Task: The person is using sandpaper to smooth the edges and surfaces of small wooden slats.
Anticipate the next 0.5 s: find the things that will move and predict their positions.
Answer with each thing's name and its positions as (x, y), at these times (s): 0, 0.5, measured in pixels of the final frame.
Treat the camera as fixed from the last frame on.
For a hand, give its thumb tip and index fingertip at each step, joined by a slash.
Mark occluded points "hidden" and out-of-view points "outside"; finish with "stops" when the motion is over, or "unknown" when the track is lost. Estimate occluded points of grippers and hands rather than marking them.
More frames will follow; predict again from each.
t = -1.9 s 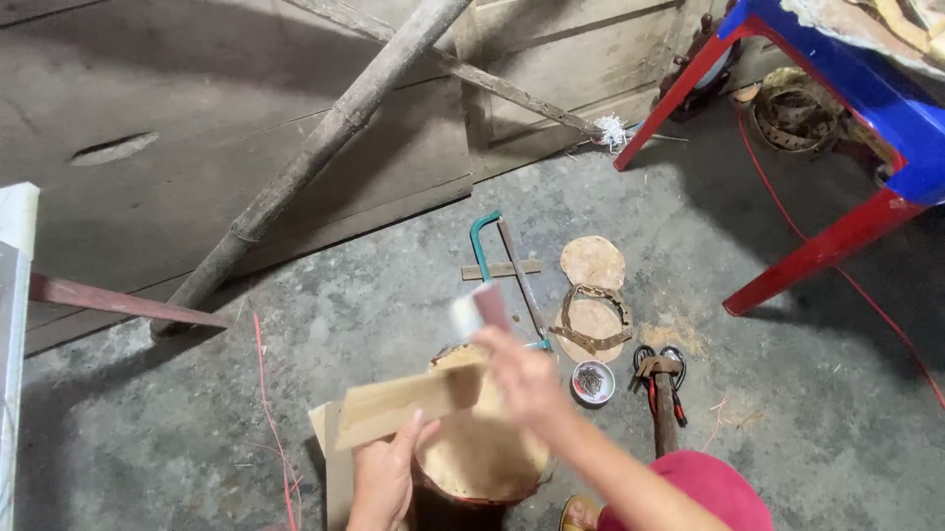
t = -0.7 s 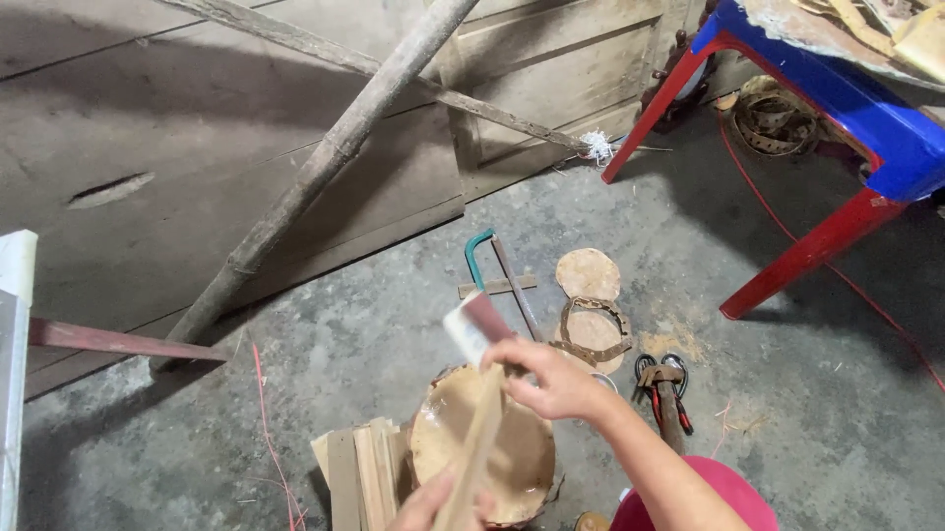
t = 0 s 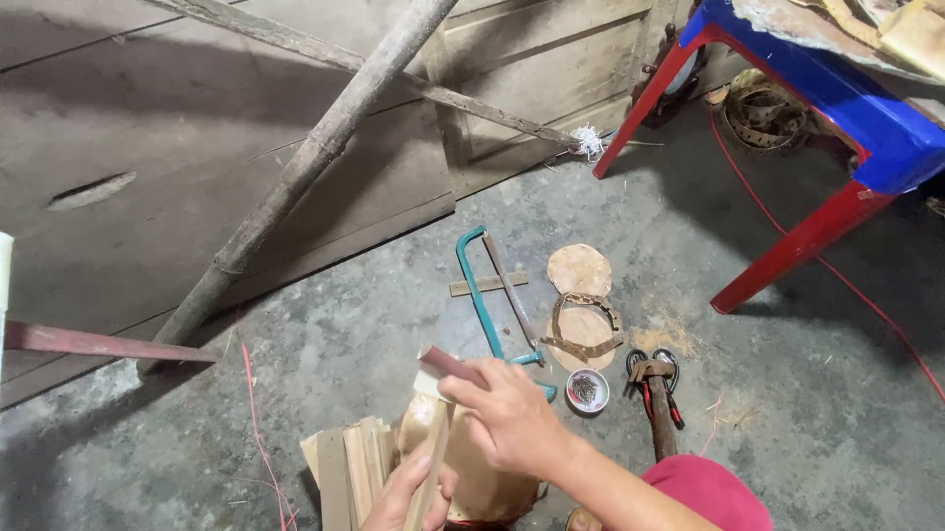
folded reddish-brown sandpaper: (443, 372) (467, 357)
light wooden slat: (431, 457) (452, 442)
left hand: (428, 454)/(466, 473) (452, 455)/(451, 417)
right hand: (474, 414)/(451, 398) (488, 391)/(476, 375)

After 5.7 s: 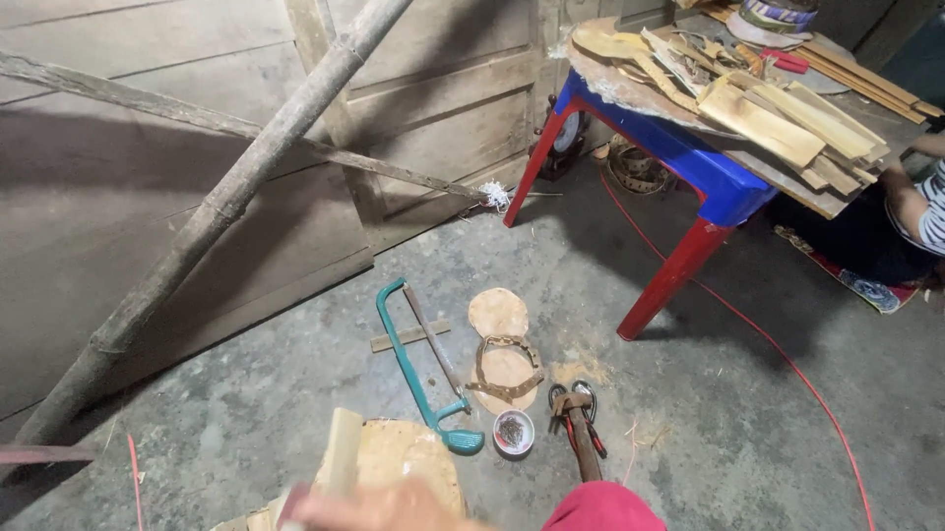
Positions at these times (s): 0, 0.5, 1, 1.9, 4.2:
folded reddish-brown sandpaper: (295, 507) (317, 503) (361, 413) outside (344, 524)
light wooden slat: hidden hidden (354, 501) (331, 497) hidden
right hand: (367, 469)/(330, 444) (361, 520)/(324, 486) (398, 457)/(360, 424) (375, 528)/(340, 522) outside

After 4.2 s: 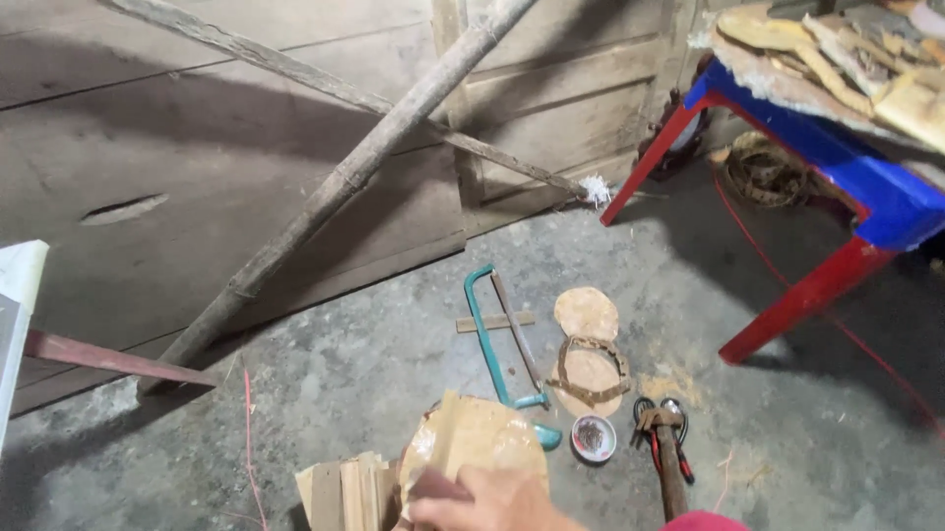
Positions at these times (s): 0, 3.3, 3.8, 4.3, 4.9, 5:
folded reddish-brown sandpaper: (434, 491) (482, 379) (422, 483) (441, 428) (407, 470) (416, 436)
light wooden slat: hidden hidden hidden (448, 480) (434, 458) (438, 468)
right hand: (439, 515)/(423, 496) (509, 419)/(472, 395) outside/(417, 489) (464, 451)/(451, 415) (429, 488)/(417, 459) (443, 460)/(427, 432)

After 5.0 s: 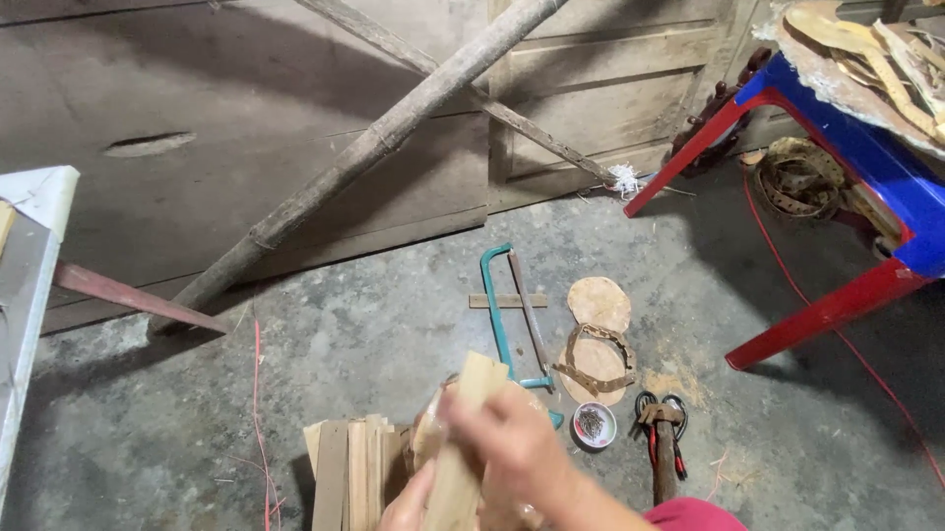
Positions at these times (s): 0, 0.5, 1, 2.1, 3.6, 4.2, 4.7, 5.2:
folded reddish-brown sandpaper: (442, 409) (464, 377) (499, 331) (411, 509) (436, 473) (445, 474) (431, 469) (443, 460)
light wooden slat: (464, 442) (471, 452) (476, 444) (457, 426) (444, 432) (453, 431) (449, 433) (480, 438)
left hand: (445, 481)/(467, 482) (468, 479)/(487, 481) (485, 517)/(475, 473) (428, 482)/(445, 442) (424, 473)/(446, 439) (411, 457)/(464, 443) (434, 477)/(444, 463) (482, 520)/(481, 513)
right hand: (466, 436)/(454, 407) (473, 411)/(476, 403) (519, 363)/(497, 341) (465, 464)/(445, 446) (474, 483)/(450, 453) (470, 475)/(455, 434) (450, 504)/(433, 452) (460, 495)/(453, 436)

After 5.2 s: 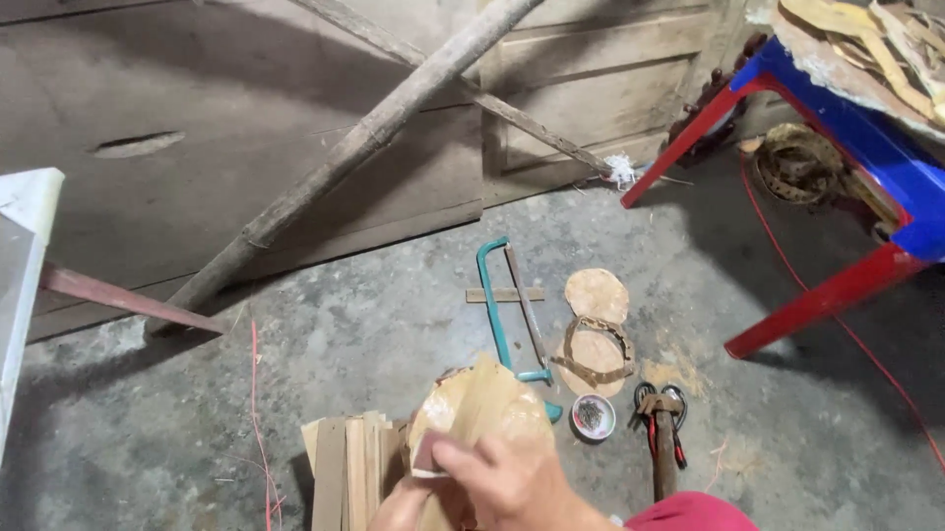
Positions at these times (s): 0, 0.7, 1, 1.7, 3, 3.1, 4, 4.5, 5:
folded reddish-brown sandpaper: (433, 453) (511, 356) (509, 336) (514, 325) (418, 499) (417, 491) (464, 367) (526, 309) (522, 327)
light wooden slat: (470, 431) (482, 443) (479, 449) (458, 449) (430, 426) (433, 428) (438, 462) (442, 448) (486, 436)
left hand: (472, 512)/(472, 504) (458, 489)/(467, 444) (471, 506)/(455, 436) (445, 470)/(430, 428) (399, 439)/(429, 481) (395, 439)/(428, 477) (406, 445)/(465, 492) (405, 448)/(456, 489) (479, 469)/(464, 425)
right hand: (450, 487)/(442, 429) (511, 382)/(497, 339) (529, 357)/(505, 330) (519, 361)/(496, 322) outside/(410, 503) (439, 508)/(416, 492) (483, 395)/(464, 371) (536, 349)/(519, 316) (534, 365)/(519, 332)

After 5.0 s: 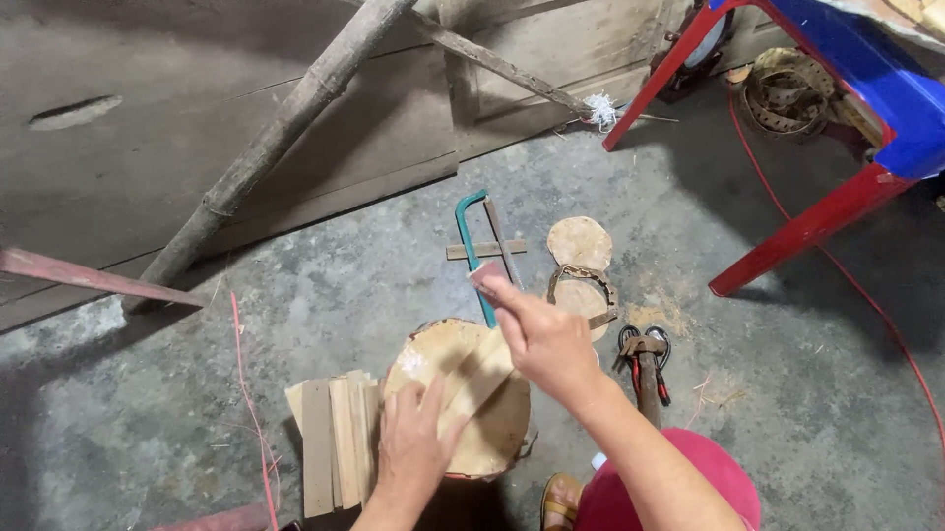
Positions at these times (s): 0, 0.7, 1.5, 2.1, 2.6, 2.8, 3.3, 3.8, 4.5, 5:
folded reddish-brown sandpaper: (490, 277) (517, 331) (454, 383) (450, 369) (460, 353) (476, 331) (513, 309) (519, 300) (524, 326) (436, 415)
light wooden slat: (467, 388) (465, 405) (460, 415) (456, 425) (457, 427) (464, 416) (471, 410) (468, 408) (456, 412) (470, 401)
left hand: (461, 420)/(444, 378) (442, 463)/(400, 420) (426, 458)/(431, 459) (416, 467)/(425, 452) (424, 468)/(423, 452) (428, 468)/(423, 452) (434, 469)/(420, 453) (429, 470)/(419, 452) (416, 468)/(410, 455) (435, 461)/(434, 448)
right hand: (505, 315)/(487, 282) (533, 359)/(508, 341) (490, 393)/(463, 362) (478, 386)/(452, 358) (500, 374)/(462, 353) (484, 358)/(463, 332) (536, 359)/(511, 323) (535, 342)/(514, 311) (531, 369)/(518, 336) (458, 444)/(457, 423)

